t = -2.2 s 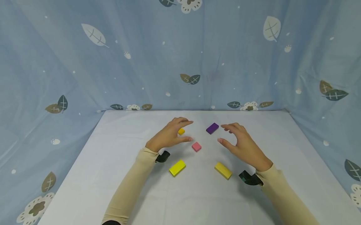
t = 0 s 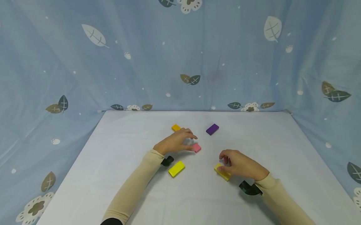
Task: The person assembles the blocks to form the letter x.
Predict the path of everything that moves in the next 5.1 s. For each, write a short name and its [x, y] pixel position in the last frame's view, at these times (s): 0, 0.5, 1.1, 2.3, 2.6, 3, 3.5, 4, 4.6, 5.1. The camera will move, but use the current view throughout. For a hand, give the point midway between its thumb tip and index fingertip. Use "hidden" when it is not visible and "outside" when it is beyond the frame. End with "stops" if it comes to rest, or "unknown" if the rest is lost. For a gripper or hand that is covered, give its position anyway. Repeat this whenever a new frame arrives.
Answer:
pale yellow rectangular block: [223, 172] [223, 172] [223, 172] [222, 172] [222, 172] [222, 173] [222, 172] [220, 170] [218, 168] [217, 167]
right hand: [219, 167] [219, 171] [220, 174] [222, 176] [223, 177] [222, 176] [221, 176] [219, 173] [218, 172] [216, 170]

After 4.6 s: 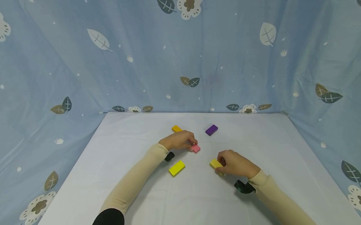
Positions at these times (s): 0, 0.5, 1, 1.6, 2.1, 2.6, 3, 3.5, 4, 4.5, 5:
pale yellow rectangular block: [217, 167] [216, 165] [214, 165] [212, 163] [211, 162] [210, 160] [209, 159] [207, 158] [205, 158] stops
right hand: [217, 170] [215, 169] [213, 168] [212, 167] [210, 164] [209, 163] [208, 162] [206, 162] [204, 161] stops

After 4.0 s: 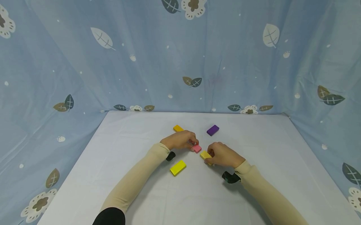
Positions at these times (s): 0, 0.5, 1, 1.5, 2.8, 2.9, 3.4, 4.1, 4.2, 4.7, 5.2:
right hand: [206, 161] [204, 160] [204, 159] [203, 159] [202, 159] [202, 159] [202, 159] [202, 157] [202, 155] [202, 149] [202, 149]

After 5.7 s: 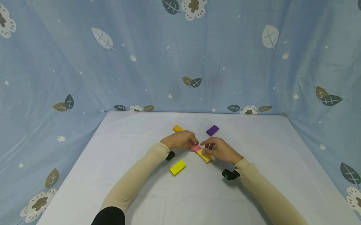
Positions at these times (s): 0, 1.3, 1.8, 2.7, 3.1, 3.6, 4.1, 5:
left hand: [195, 149] [195, 150] [195, 149] [190, 140] [185, 141] [180, 146] [177, 154] [177, 166]

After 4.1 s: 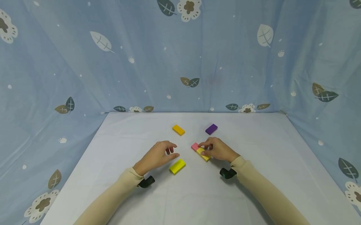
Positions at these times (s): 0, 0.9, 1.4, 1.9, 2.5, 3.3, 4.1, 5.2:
left hand: [176, 153] [176, 165] [177, 169] [176, 171] [176, 171] [175, 170] [175, 169] [176, 165]

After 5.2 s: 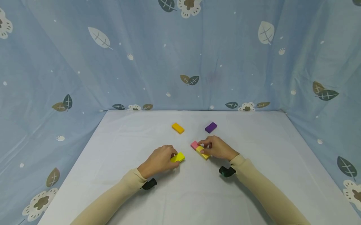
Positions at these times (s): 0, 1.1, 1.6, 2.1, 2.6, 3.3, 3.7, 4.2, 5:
bright yellow rectangular block: [177, 159] [179, 155] [181, 154] [182, 153] [183, 152] [185, 151] stops
left hand: [175, 164] [176, 161] [178, 159] [180, 158] [181, 156] [183, 153] stops

